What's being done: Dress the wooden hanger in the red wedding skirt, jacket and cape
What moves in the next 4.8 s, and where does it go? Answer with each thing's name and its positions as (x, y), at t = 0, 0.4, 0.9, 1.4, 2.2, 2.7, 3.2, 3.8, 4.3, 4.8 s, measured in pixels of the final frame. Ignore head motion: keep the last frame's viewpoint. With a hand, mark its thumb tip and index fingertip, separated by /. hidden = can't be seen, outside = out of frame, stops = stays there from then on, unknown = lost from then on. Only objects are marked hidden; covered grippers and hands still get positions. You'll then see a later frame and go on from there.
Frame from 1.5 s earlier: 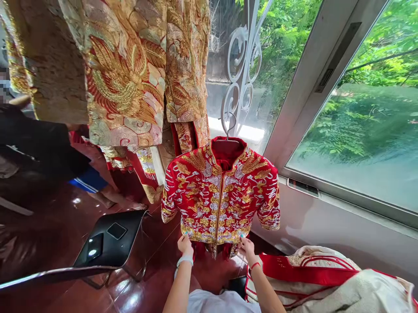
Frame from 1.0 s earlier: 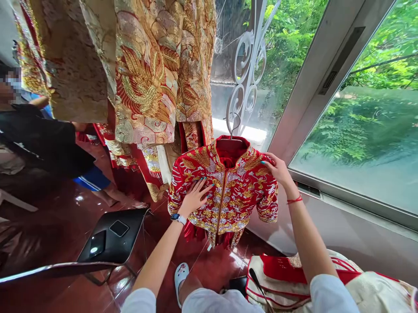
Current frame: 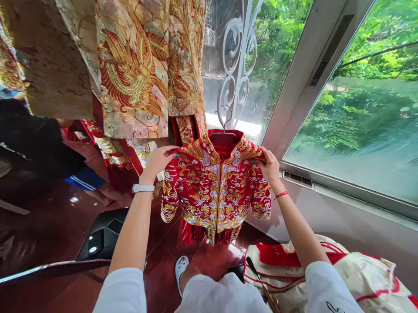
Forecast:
wooden hanger with black arms: (266, 291) (266, 291) (266, 291) (266, 291) (266, 291) (281, 250) (260, 236) (235, 144) (217, 144) (221, 141)
left hand: (177, 152)/(180, 149) (201, 165)/(192, 144) (177, 172)/(173, 170) (174, 186)/(158, 178) (195, 218)/(193, 206) unknown
right hand: (258, 160)/(258, 147) (242, 167)/(250, 146) (260, 167)/(265, 155) (265, 189)/(273, 182) unknown

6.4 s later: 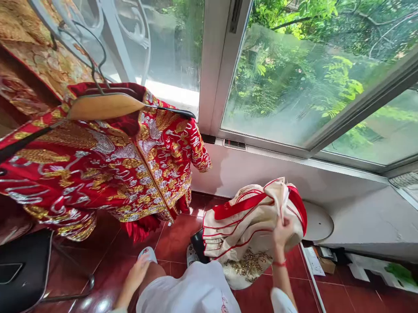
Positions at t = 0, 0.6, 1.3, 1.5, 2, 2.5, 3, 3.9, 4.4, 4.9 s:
cream skirt with red trim: (251, 228) (261, 242) (230, 246) (227, 257) (214, 255) (173, 267) (176, 265) (128, 252) (101, 251) (58, 239)
right hand: (282, 215)/(282, 218) (271, 270)/(273, 265) (248, 260)/(242, 246) (241, 254)/(237, 225) (212, 245)/(220, 193) (124, 276)/(154, 201) (124, 281)/(131, 228) (202, 214)/(188, 189) (195, 168)/(196, 141) (178, 137)/(180, 118)

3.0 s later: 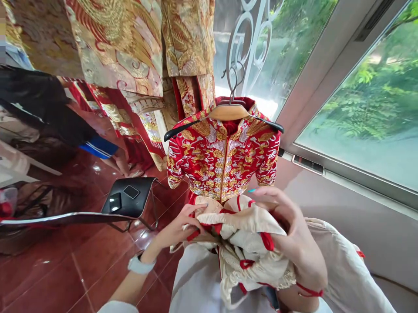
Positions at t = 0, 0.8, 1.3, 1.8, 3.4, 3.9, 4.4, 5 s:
cream skirt with red trim: (245, 243) (218, 213) (213, 202) (210, 186) (210, 177) (207, 178) (213, 176) (215, 179)
left hand: (196, 225)/(205, 231) (181, 184)/(187, 174) (164, 169)/(172, 162) (159, 143)/(167, 141) (158, 124)/(166, 124) unknown
right hand: (250, 226)/(248, 196) (263, 217)/(256, 188) (267, 172)/(276, 147) (263, 140)/(269, 124) (270, 141)/(275, 123) (266, 143)/(274, 125) (260, 150)/(266, 125) (260, 145)/(265, 123)

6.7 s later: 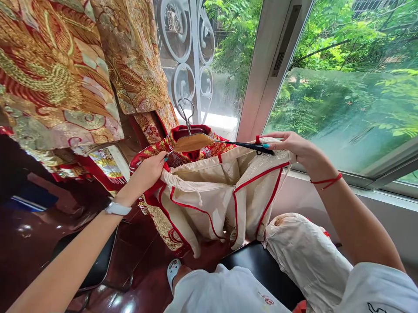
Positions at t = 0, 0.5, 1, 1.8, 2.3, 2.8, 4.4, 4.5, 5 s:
cream skirt with red trim: (216, 198) (211, 197) (214, 201) (208, 204) (209, 198) (202, 200) (202, 206) (198, 207) (191, 201)
left hand: (165, 160)/(170, 157) (194, 154)/(195, 142) (234, 149)/(242, 140) (228, 152)/(234, 145) (230, 154)/(235, 150) unknown
right hand: (263, 149)/(259, 139) (251, 142)/(248, 136) (251, 136)/(247, 132) (243, 147)/(239, 140) (242, 119)/(238, 127) (222, 166)/(215, 152) (199, 143)/(191, 130) (199, 144)/(190, 132) (200, 146)/(192, 134)

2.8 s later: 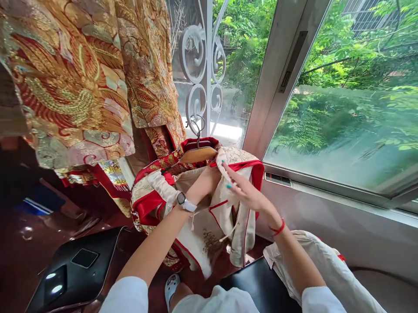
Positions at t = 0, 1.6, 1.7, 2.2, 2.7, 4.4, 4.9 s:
cream skirt with red trim: (209, 217) (208, 222) (204, 223) (196, 216) (192, 216) (203, 209) (204, 209)
right hand: (230, 181)/(222, 166) (207, 157)/(200, 143) (206, 157)/(199, 145) (207, 159)/(200, 147) (204, 160)/(197, 148) (220, 219)/(218, 207) (226, 229)/(219, 231)

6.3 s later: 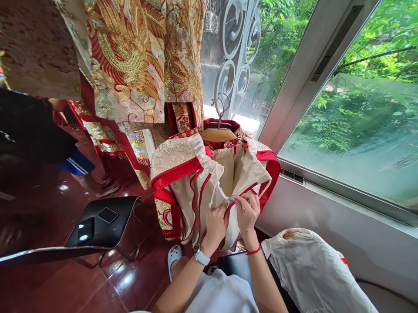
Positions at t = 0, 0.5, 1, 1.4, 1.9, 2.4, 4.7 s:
left hand: (226, 208)/(230, 207) (232, 196)/(229, 193) (226, 193)/(227, 195) (221, 196)/(224, 198) (199, 142)/(195, 143) (190, 141)/(185, 142) (214, 189)/(212, 186)
right hand: (237, 195)/(232, 197) (234, 184)/(231, 186) (240, 158)/(236, 163) (237, 161)/(235, 165) (252, 148)/(252, 152) (241, 138)/(246, 146) (267, 202)/(275, 190)

